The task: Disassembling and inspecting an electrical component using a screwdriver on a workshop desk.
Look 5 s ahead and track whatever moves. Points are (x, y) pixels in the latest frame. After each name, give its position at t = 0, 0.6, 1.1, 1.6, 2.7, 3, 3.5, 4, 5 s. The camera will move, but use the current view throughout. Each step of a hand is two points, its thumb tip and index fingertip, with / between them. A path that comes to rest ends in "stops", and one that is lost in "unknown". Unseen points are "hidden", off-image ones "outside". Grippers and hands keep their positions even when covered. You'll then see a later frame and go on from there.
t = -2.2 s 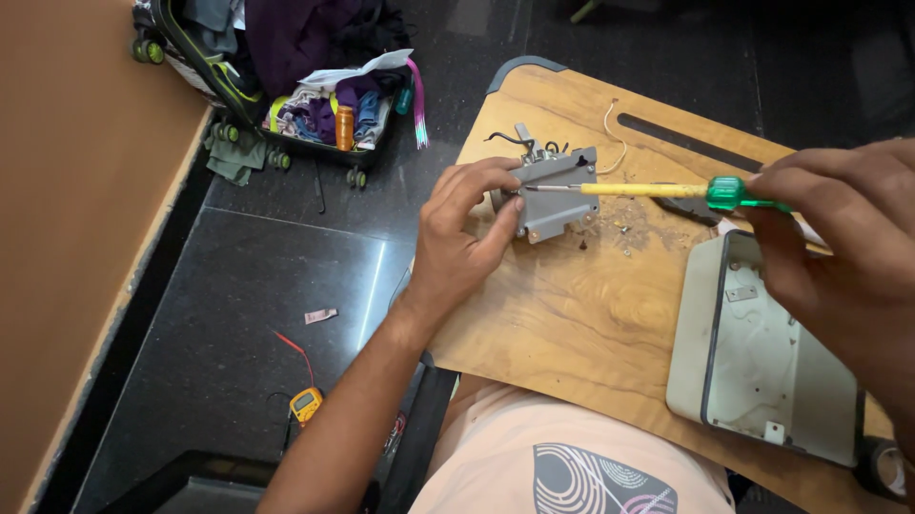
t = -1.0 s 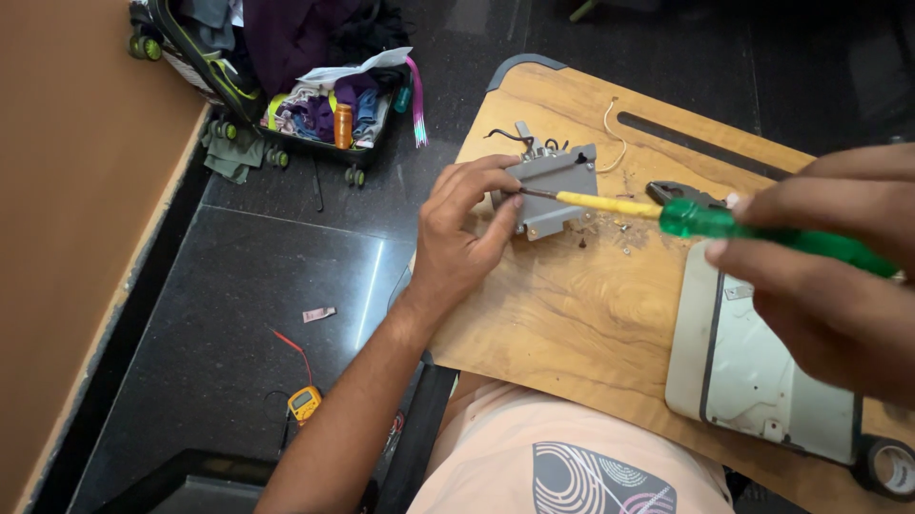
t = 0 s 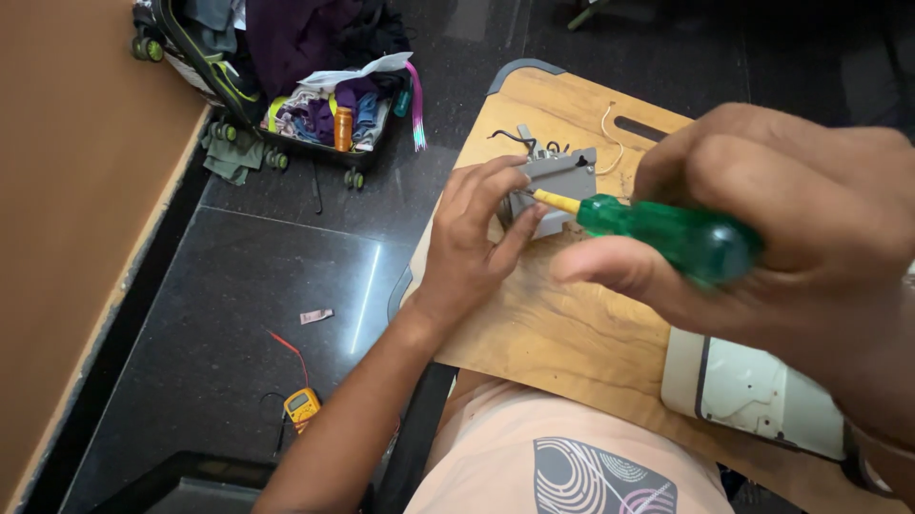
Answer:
screwdriver with green handle and yellow shaft: (629, 221) (605, 276) (625, 243) (735, 207) (804, 161) (675, 77) (609, 83) (604, 80) (599, 130)
electrical component with grey metal plate: (550, 191) (555, 191) (557, 195) (556, 192) (545, 192) (548, 199) (557, 200) (561, 203) (565, 206)
left hand: (542, 211)/(525, 179) (525, 209)/(529, 191) (537, 215)/(528, 183) (529, 203)/(524, 189) (532, 258)/(503, 150) (525, 243)/(520, 147) (537, 239)/(543, 163) (536, 242)/(553, 164) (534, 246)/(550, 161)
right hand: (579, 280)/(673, 217) (659, 331)/(629, 305) (613, 317)/(665, 237) (786, 245)/(831, 191) (762, 162)/(775, 125) (578, 149)/(567, 125) (571, 165)/(524, 138) (581, 164)/(527, 159) (584, 164)/(535, 141)

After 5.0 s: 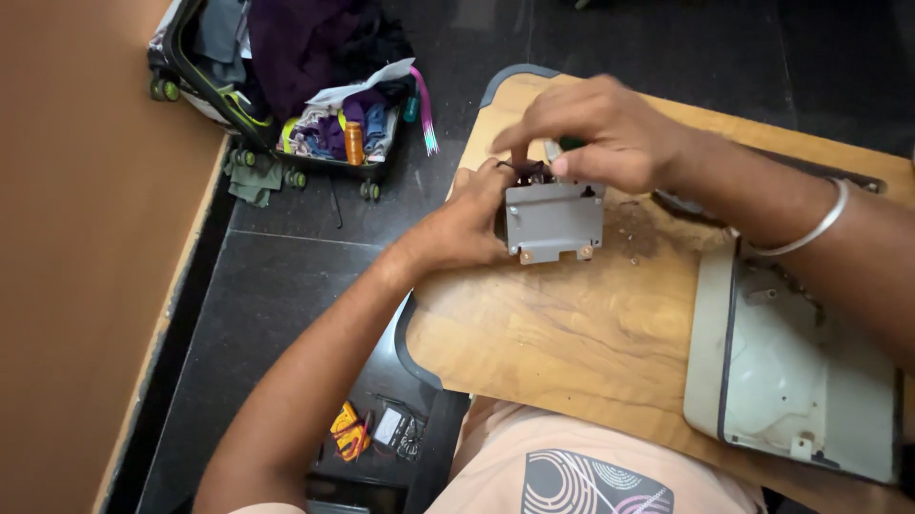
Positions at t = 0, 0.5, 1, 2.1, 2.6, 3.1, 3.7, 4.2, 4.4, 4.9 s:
screwdriver with green handle and yellow shaft: (572, 140) (670, 172) (767, 203) (691, 225) (706, 209) (720, 196) (729, 205) (720, 268) (671, 274) (653, 267)
electrical component with grey metal plate: (552, 217) (553, 210) (554, 214) (559, 209) (563, 207) (552, 198) stops
left hand: (529, 257)/(536, 168) (540, 259)/(546, 163) (546, 259)/(546, 159) (552, 249)/(541, 157) (555, 243)/(548, 154) (538, 248)/(535, 151) (538, 249)/(534, 154) (540, 247)/(534, 153) (550, 252)/(540, 155) (554, 252)/(539, 158)

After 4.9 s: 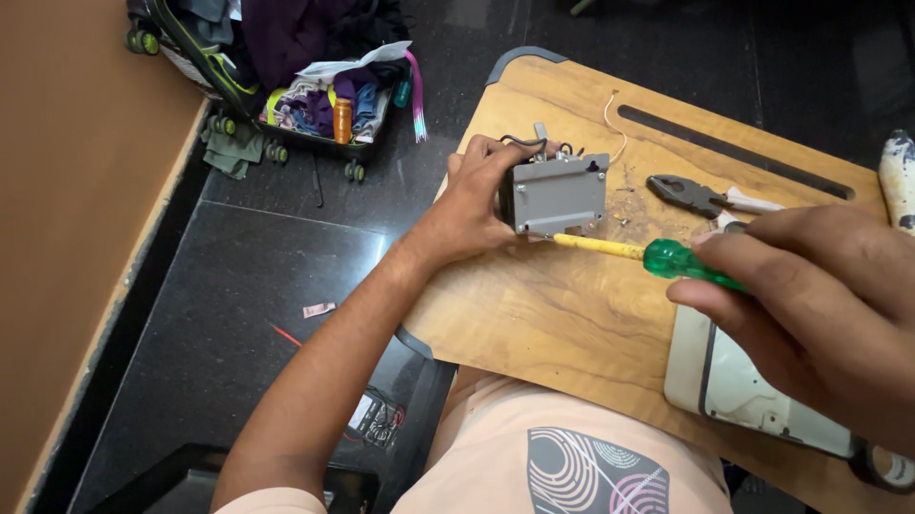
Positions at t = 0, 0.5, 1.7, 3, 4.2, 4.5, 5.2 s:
screwdriver with green handle and yellow shaft: (655, 256) (654, 255) (589, 280) (591, 117) (710, 75) (768, 211) (654, 195)
right hand: (682, 313)/(707, 257) (678, 312)/(705, 255) (614, 393)/(691, 370) (580, 138)/(578, 132) (654, 130)/(666, 123) (892, 255)/(888, 287) (867, 220)/(861, 259)

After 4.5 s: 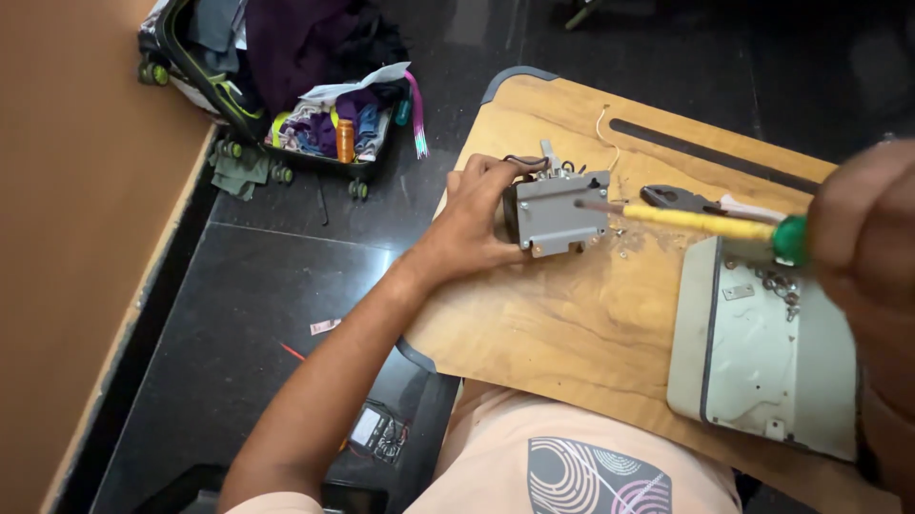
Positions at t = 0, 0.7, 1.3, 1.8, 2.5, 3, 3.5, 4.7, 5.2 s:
screwdriver with green handle and yellow shaft: (758, 231) (647, 223) (595, 226) (554, 227) (626, 226) (685, 242) (718, 234) (709, 273) (703, 264)
left hand: (539, 256)/(537, 166) (539, 259)/(543, 168) (540, 257)/(543, 165) (545, 256)/(541, 164) (544, 254)/(536, 164) (547, 243)/(519, 171) (550, 238)/(531, 168) (549, 244)/(542, 177) (550, 248)/(546, 180)
right hand: (876, 274)/(875, 304) (841, 251)/(842, 283) (783, 289)/(775, 312) (662, 281)/(667, 291) (699, 278)/(705, 198) (712, 306)/(775, 236) (792, 282)/(823, 228) (753, 306)/(761, 278) (745, 307)/(773, 269)

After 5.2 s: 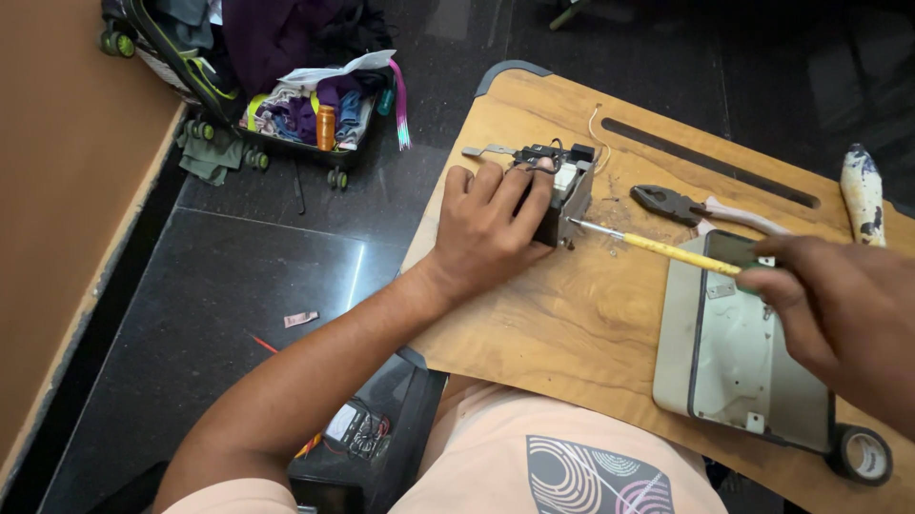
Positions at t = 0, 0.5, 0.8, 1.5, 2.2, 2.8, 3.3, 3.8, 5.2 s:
screwdriver with green handle and yellow shaft: (696, 260) (699, 260) (705, 257) (707, 248) (706, 263) (707, 266) (704, 262) (701, 257) (610, 183)
electrical component with grey metal plate: (559, 194) (558, 192) (559, 192) (559, 193) (563, 194) (561, 193) (563, 193) (563, 193) (518, 155)
left hand: (546, 240)/(546, 170) (546, 234)/(543, 169) (546, 238)/(545, 169) (546, 236)/(546, 172) (550, 236)/(550, 171) (551, 235)/(548, 173) (552, 237)/(549, 172) (555, 232)/(550, 170) (530, 205)/(486, 132)
right hand: (737, 302)/(764, 265) (747, 292)/(757, 272) (733, 303)/(767, 269) (750, 282)/(771, 264) (736, 294)/(761, 254) (733, 324)/(762, 264) (740, 293)/(759, 262) (748, 276)/(753, 263) (619, 232)/(645, 211)

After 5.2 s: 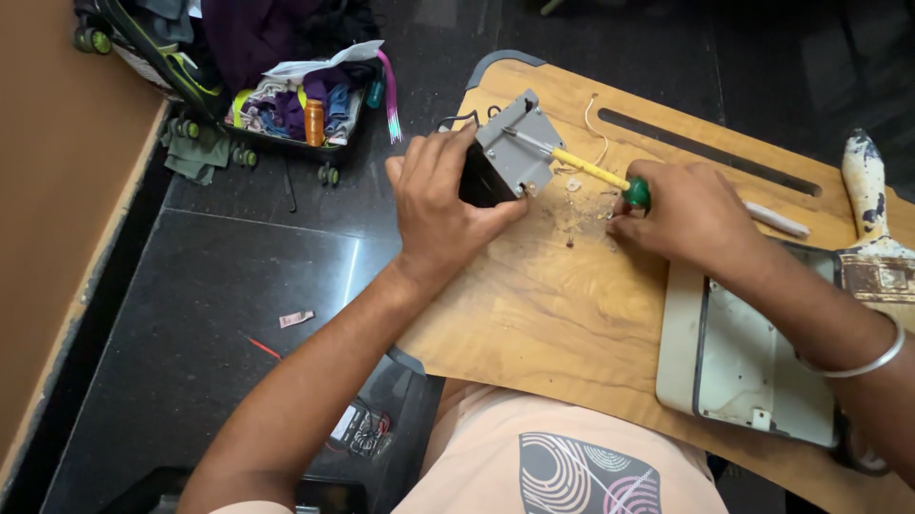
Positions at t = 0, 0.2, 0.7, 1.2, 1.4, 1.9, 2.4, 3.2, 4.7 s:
screwdriver with green handle and yellow shaft: (603, 176) (600, 174) (605, 197) (602, 195) (601, 194) (597, 199) (594, 209) (592, 237) (707, 84)
electrical component with grey metal plate: (509, 150) (507, 149) (510, 147) (509, 148) (508, 147) (509, 148) (510, 148) (513, 148) (543, 185)
left hand: (523, 201)/(475, 127) (522, 199)/(474, 128) (520, 199)/(474, 126) (522, 199)/(475, 129) (523, 198)/(475, 129) (523, 201)/(475, 128) (529, 201)/(477, 129) (524, 201)/(477, 128) (538, 234)/(507, 143)
right hand: (614, 225)/(640, 203) (606, 222)/(636, 201) (621, 240)/(632, 225) (620, 247)/(634, 233) (619, 248)/(633, 233) (616, 253)/(625, 231) (622, 256)/(621, 236) (625, 268)/(634, 255) (620, 162)/(673, 154)

